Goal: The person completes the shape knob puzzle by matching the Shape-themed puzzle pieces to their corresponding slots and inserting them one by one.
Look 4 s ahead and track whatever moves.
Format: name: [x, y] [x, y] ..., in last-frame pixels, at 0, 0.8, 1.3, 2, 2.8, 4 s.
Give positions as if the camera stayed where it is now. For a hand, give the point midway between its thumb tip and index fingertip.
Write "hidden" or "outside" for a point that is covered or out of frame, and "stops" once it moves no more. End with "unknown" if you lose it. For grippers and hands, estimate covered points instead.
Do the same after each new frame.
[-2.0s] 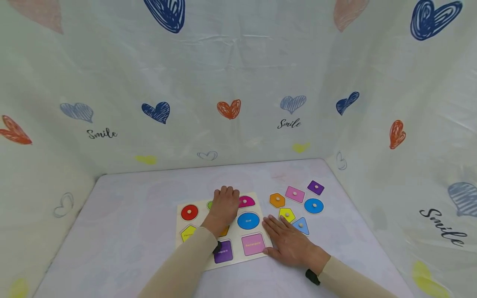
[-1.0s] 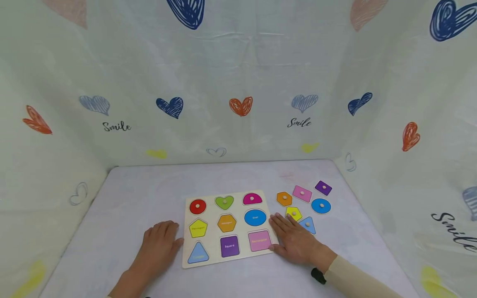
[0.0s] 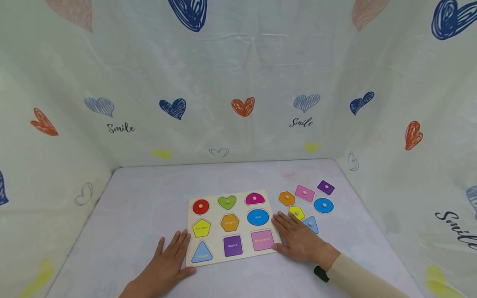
yellow pentagon puzzle piece: [297, 213] [297, 213] [297, 213] [294, 213] [290, 212] [236, 213]

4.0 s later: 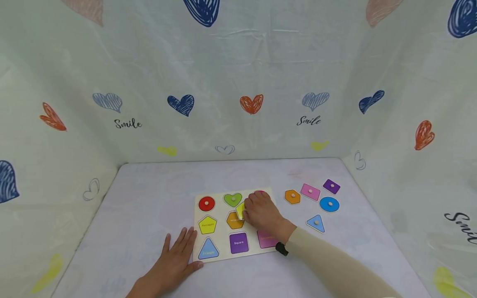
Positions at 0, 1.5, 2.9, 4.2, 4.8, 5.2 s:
yellow pentagon puzzle piece: [243, 211] [206, 225] stops
right hand: [246, 211] [204, 223] [203, 222] [255, 200] [289, 196] [294, 197]

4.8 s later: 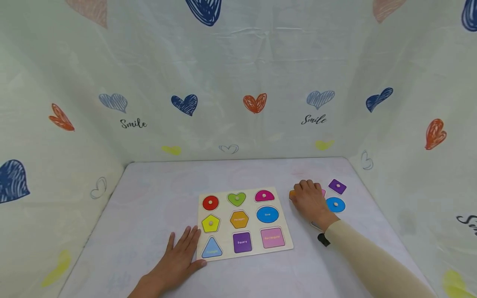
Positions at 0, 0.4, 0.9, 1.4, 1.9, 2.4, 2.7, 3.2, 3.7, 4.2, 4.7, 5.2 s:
orange hexagon puzzle piece: [294, 195] [297, 196] [296, 196] [293, 197] [292, 196] [280, 195] [268, 197] [248, 206] [239, 216] stops
right hand: [294, 196] [298, 197] [297, 197] [294, 199] [294, 197] [283, 196] [270, 197] [250, 205] [240, 215] stops

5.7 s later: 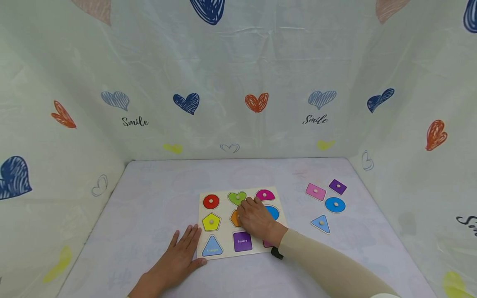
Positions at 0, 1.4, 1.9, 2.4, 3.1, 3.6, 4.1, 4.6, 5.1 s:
blue oval puzzle piece: [335, 204] [335, 204] [335, 204] [335, 204] [335, 204] [331, 200] [318, 199] [305, 199] [293, 201]
right hand: [237, 217] [291, 203] [325, 202] [339, 205] [338, 206] [334, 202] [321, 201] [307, 200] [294, 202]

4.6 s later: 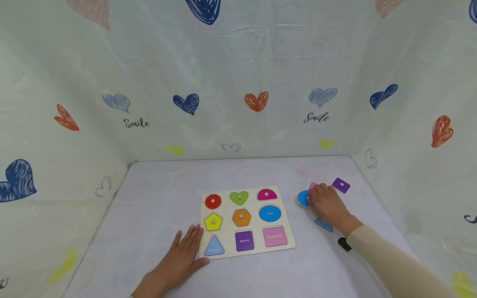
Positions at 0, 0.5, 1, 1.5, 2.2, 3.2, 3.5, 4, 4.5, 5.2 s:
blue oval puzzle piece: [307, 199] [295, 200] [287, 202] [278, 206] [270, 212] stops
right hand: [309, 200] [296, 202] [288, 203] [279, 208] [269, 213] [270, 213] [269, 214] [269, 214] [268, 214] [280, 213]

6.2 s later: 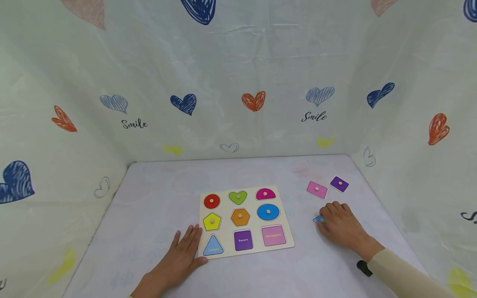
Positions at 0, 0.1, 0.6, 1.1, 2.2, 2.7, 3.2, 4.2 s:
light blue triangle puzzle piece: [320, 219] [320, 219] [321, 218] [319, 217] [283, 208] [269, 210] [254, 214] [213, 241]
right hand: [322, 223] [323, 222] [325, 221] [323, 220] [286, 208] [272, 211] [255, 215] [214, 238]

